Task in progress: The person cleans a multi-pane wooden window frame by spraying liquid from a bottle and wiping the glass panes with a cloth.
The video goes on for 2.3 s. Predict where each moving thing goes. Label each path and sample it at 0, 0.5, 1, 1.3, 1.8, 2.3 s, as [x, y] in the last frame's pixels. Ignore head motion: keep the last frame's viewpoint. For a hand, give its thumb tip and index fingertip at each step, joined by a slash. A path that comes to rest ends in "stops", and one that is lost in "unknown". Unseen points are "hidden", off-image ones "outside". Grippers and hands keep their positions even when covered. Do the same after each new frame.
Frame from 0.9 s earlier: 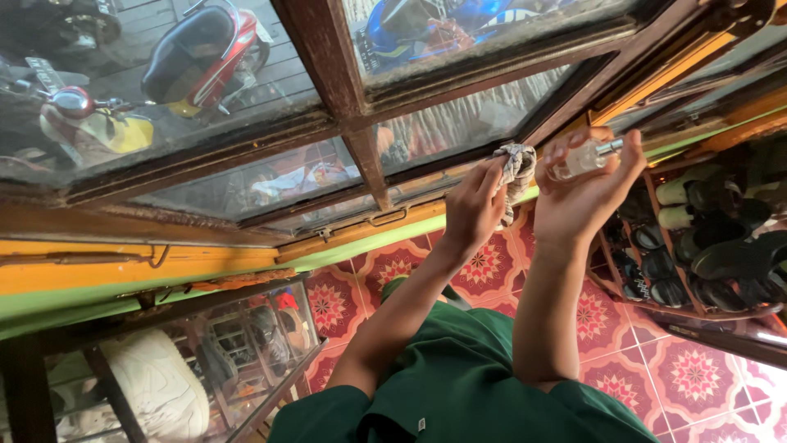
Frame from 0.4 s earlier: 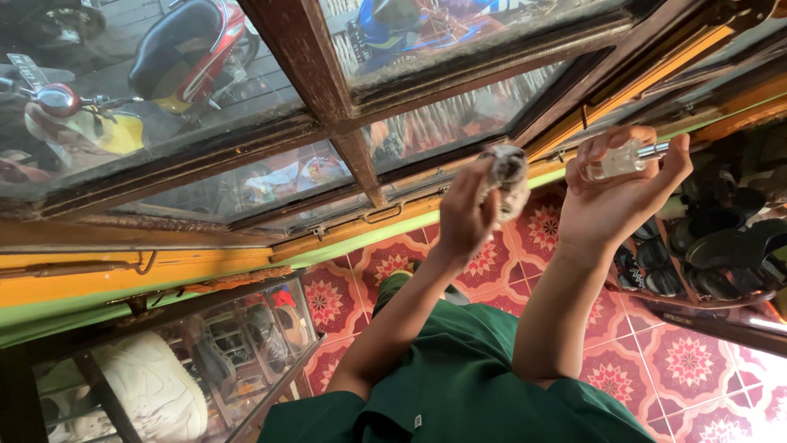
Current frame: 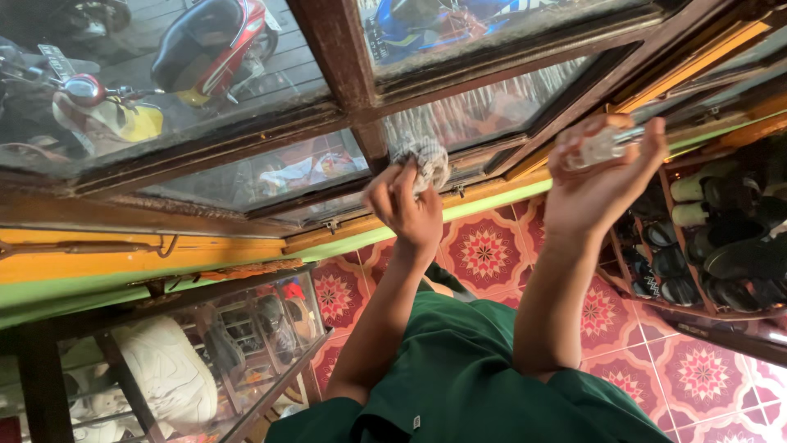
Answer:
grey checked cleaning cloth: [425, 162] [443, 161] [460, 164] [460, 152] [467, 154] [516, 149]
small clear spray bottle: [603, 146] [544, 153] [573, 167] [573, 178] [581, 191] [604, 182]
left hand: [420, 174]/[411, 165] [454, 175]/[436, 154] [432, 164]/[440, 141] [439, 157]/[451, 135] [447, 153]/[456, 138] [490, 146]/[507, 129]
right hand: [667, 129]/[604, 130] [591, 131]/[534, 141] [629, 146]/[567, 158] [625, 157]/[569, 167] [630, 173]/[582, 178] [652, 166]/[605, 172]

